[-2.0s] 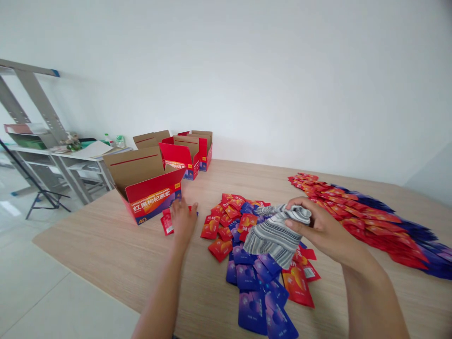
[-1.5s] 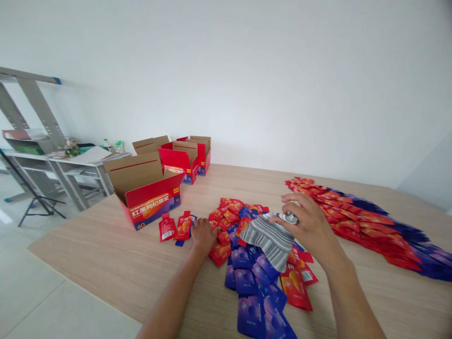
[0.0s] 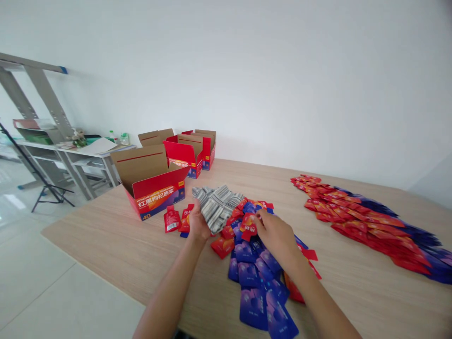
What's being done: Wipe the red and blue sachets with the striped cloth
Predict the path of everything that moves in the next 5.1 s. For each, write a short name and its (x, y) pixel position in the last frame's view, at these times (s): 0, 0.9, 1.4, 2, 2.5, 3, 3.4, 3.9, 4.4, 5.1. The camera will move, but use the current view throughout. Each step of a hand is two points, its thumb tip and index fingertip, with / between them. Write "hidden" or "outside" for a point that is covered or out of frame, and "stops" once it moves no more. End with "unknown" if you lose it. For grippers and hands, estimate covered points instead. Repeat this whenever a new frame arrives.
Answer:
striped cloth: (218, 205) (204, 201) (206, 200) (200, 199) (245, 213) (228, 208) (255, 228) (230, 227) (246, 214) (248, 220)
red sachet: (214, 227) (214, 227) (219, 228) (238, 232) (228, 217) (216, 220) (228, 218) (238, 219) (220, 220) (221, 214)
left hand: (198, 200)/(211, 194) (201, 199)/(204, 193) (208, 201)/(203, 195) (203, 199)/(200, 196) (219, 205)/(233, 213) (198, 203)/(220, 208) (217, 213)/(241, 213) (214, 206)/(237, 205) (208, 207)/(235, 209) (210, 211)/(238, 214)
right hand: (255, 216)/(257, 220) (208, 264)/(215, 247) (217, 255)/(214, 238) (250, 221)/(245, 223) (218, 241)/(220, 220) (221, 244)/(214, 220) (226, 232)/(227, 211) (244, 218)/(236, 207) (222, 235)/(223, 216) (226, 232)/(221, 212)

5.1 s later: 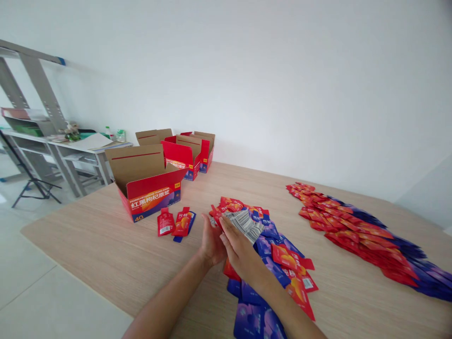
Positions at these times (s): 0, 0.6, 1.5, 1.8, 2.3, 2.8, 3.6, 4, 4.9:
striped cloth: (244, 226) (241, 221) (221, 224) (221, 225) (227, 218) (226, 233) (236, 238) (229, 234) (225, 232)
red sachet: (220, 221) (217, 223) (233, 230) (230, 228) (234, 247) (233, 222) (254, 212) (236, 217) (223, 207)
left hand: (206, 215)/(234, 219) (202, 213)/(227, 219) (207, 207)/(227, 207) (220, 212)/(231, 211) (213, 210)/(225, 208) (217, 211)/(233, 212) (221, 215)/(236, 217) (212, 211)/(234, 213) (220, 216)/(226, 217)
right hand: (221, 237)/(217, 217) (228, 238)/(214, 225) (237, 226)/(233, 214) (223, 236)/(231, 214) (227, 255)/(227, 236) (231, 226)/(230, 213) (251, 211)/(260, 199) (235, 226)/(232, 210) (233, 237)/(226, 210)

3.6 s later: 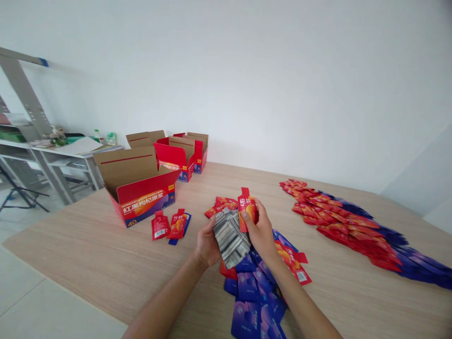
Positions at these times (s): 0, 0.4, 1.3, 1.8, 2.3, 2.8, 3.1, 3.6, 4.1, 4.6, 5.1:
striped cloth: (231, 237) (224, 234) (220, 232) (215, 226) (210, 221) (225, 240) (214, 228) (216, 222) (218, 218) (231, 216) (241, 224)
red sachet: (246, 210) (223, 215) (214, 208) (179, 214) (157, 218) stops
red sachet: (243, 229) (243, 229) (243, 229) (243, 229) (236, 232) (224, 217) (219, 223) (219, 224) (222, 227) (213, 230) (215, 223)
left hand: (216, 214)/(231, 216) (207, 211)/(229, 212) (215, 215)/(221, 217) unknown
right hand: (245, 210)/(254, 197) (230, 225)/(226, 209) (228, 236)/(221, 210) (231, 238)/(232, 222) (236, 231)/(235, 231) (227, 234)/(222, 230) (223, 229)/(221, 214) (219, 237)/(221, 217) (215, 245)/(220, 220) (207, 253)/(212, 220) (220, 236)/(215, 214)

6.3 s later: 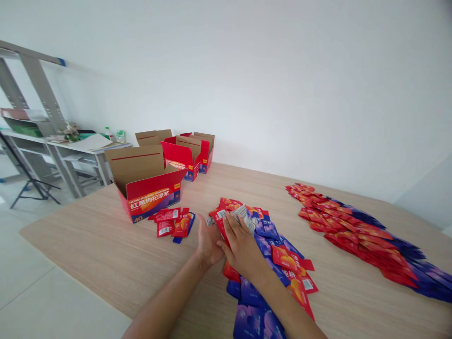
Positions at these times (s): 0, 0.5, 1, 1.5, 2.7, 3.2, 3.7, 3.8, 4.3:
striped cloth: (242, 218) (246, 226) (237, 216) (233, 248) (209, 212) (228, 220) (234, 229) (235, 227) (227, 239)
red sachet: (222, 225) (220, 221) (221, 222) (238, 214) (166, 216) stops
blue sachet: hidden hidden hidden hidden (245, 224) (255, 221) (261, 215) (267, 214) (233, 222)
left hand: (200, 213)/(232, 211) (208, 216)/(238, 217) (204, 209)/(232, 210) (243, 238)/(241, 231) (196, 206)/(202, 199) (209, 207)/(227, 206) (217, 209)/(238, 214) (216, 210)/(236, 213) (217, 209)/(236, 220)
right hand: (219, 241)/(221, 218) (220, 240)/(220, 216) (220, 241)/(219, 216) (238, 224)/(237, 208) (242, 234)/(239, 228) (268, 214)/(265, 213) (278, 215)/(271, 209) (285, 214)/(277, 209) (232, 234)/(224, 234)

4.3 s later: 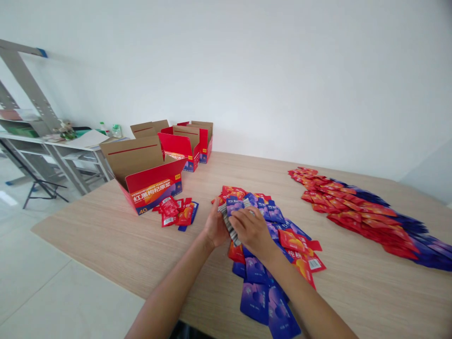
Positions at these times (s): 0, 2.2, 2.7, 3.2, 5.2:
striped cloth: (230, 224) (222, 199) (234, 206) (226, 204) (223, 201)
blue sachet: (236, 208) (220, 216) (230, 218) (226, 219) (226, 222)
left hand: (219, 197)/(239, 206) (191, 192)/(217, 191) (210, 199)/(240, 201) (198, 194)/(222, 194) (196, 194)/(218, 194)
right hand: (235, 220)/(227, 220) (219, 235)/(216, 215) (230, 240)/(224, 209) (235, 230)/(222, 216) (213, 243)/(222, 209)

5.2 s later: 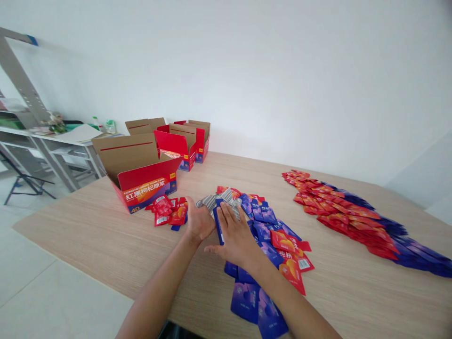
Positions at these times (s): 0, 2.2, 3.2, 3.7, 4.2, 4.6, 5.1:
striped cloth: (218, 202) (191, 203) (219, 208) (218, 206) (226, 226) (221, 221) (225, 222)
blue sachet: (220, 222) (174, 195) (136, 223) stops
blue sachet: hidden (250, 206) (246, 205) (250, 205) (228, 204) (224, 202) (230, 201)
left hand: (190, 194)/(212, 194) (177, 196)/(180, 192) (204, 194)/(217, 195) (199, 194)/(218, 193) (227, 208)/(232, 206) (231, 213)/(227, 205) (231, 209)/(230, 205)
right hand: (206, 244)/(216, 209) (258, 208)/(257, 201) (232, 230)/(231, 214) (252, 213)/(253, 198) (230, 218)/(231, 199) (227, 215)/(229, 200) (232, 214)/(233, 206)

